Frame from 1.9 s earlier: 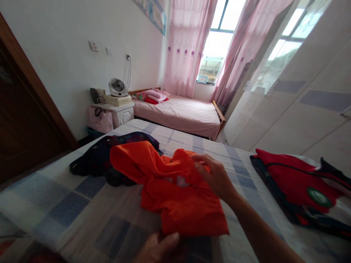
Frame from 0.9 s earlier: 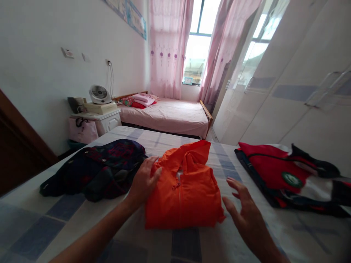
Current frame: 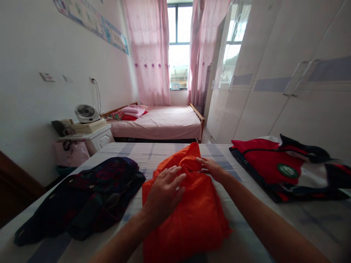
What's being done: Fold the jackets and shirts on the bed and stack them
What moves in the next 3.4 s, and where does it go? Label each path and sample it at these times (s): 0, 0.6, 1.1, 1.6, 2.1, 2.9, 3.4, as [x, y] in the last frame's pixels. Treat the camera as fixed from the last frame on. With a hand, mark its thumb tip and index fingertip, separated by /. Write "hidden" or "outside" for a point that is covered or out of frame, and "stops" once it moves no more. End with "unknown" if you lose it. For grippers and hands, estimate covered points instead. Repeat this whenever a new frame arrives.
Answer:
orange hooded jacket: [188, 205] [181, 202] [182, 205] [181, 215] [184, 219] [181, 208] [181, 208]
left hand: [181, 185]/[186, 175] [166, 161]/[165, 153] [160, 163]/[158, 148] [155, 185]/[160, 172] [160, 169]/[157, 167] [176, 184]/[174, 172] [176, 184]/[174, 172]
right hand: [196, 159]/[195, 162] [192, 135]/[188, 135] [199, 155]/[191, 162] [198, 186]/[190, 176] [201, 168]/[201, 175] [180, 181]/[180, 168] [180, 181]/[180, 169]

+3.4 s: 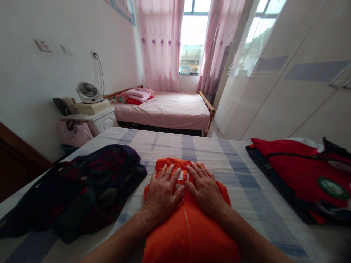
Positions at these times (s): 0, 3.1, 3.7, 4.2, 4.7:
dark red-and-navy patterned shirt: [82, 191] [82, 191] [82, 191] [87, 189] [175, 222]
left hand: [182, 186]/[180, 170] [161, 212]/[166, 204] [140, 197]/[145, 186] [61, 183]/[64, 176] [158, 209]/[171, 197]

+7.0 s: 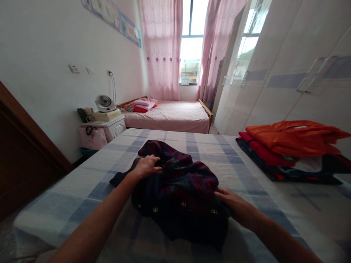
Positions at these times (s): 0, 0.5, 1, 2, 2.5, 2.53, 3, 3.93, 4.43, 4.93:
dark red-and-navy patterned shirt: [178, 188] [182, 159] [191, 181] [190, 183] [187, 194] [190, 191] [175, 163] [188, 183] [194, 192] [199, 184]
left hand: [160, 165]/[160, 160] [138, 142]/[138, 142] [112, 167]/[112, 169] [133, 165]/[139, 160] unknown
right hand: [209, 193]/[200, 190] [249, 132]/[252, 127] unknown

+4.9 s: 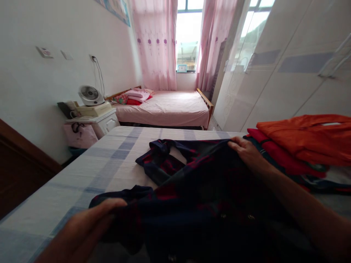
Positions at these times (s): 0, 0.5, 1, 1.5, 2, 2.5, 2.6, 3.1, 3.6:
dark red-and-navy patterned shirt: [203, 201] [201, 176] [200, 171] [196, 209] [195, 198] [193, 205] [192, 205] [197, 204] [191, 204]
left hand: [113, 202]/[126, 194] [141, 167]/[140, 154] [120, 174]/[125, 167] unknown
right hand: [229, 142]/[225, 142] [237, 147]/[235, 140] [232, 198]/[225, 200] [268, 195]/[259, 192] [237, 168]/[232, 166] stops

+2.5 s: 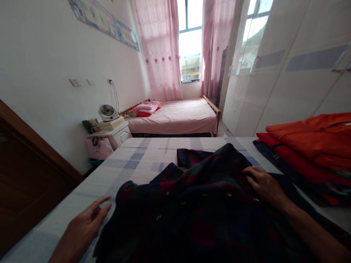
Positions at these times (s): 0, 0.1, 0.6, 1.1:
left hand: [108, 206]/[108, 202] [108, 203]/[108, 199] [142, 193]/[146, 189] [113, 171]/[115, 165]

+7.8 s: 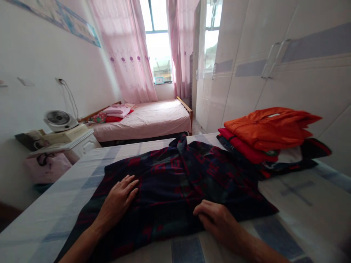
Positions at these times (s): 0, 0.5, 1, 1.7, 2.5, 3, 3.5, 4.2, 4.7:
dark red-and-navy patterned shirt: [173, 190] [183, 182] [184, 178] [175, 190] [173, 192] [170, 193] [170, 191] [170, 193] [168, 193]
left hand: [137, 188]/[140, 179] [178, 140]/[177, 136] [183, 133]/[183, 131] [137, 186]/[136, 179] [128, 196]/[129, 183] [105, 226]/[112, 205] unknown
right hand: [202, 215]/[195, 217] [199, 217]/[194, 219] [196, 220]/[193, 221] [217, 200]/[210, 198] [230, 189]/[223, 186] [233, 198]/[226, 195] [231, 199]/[225, 197] [233, 202]/[225, 200] [230, 202]/[225, 201]

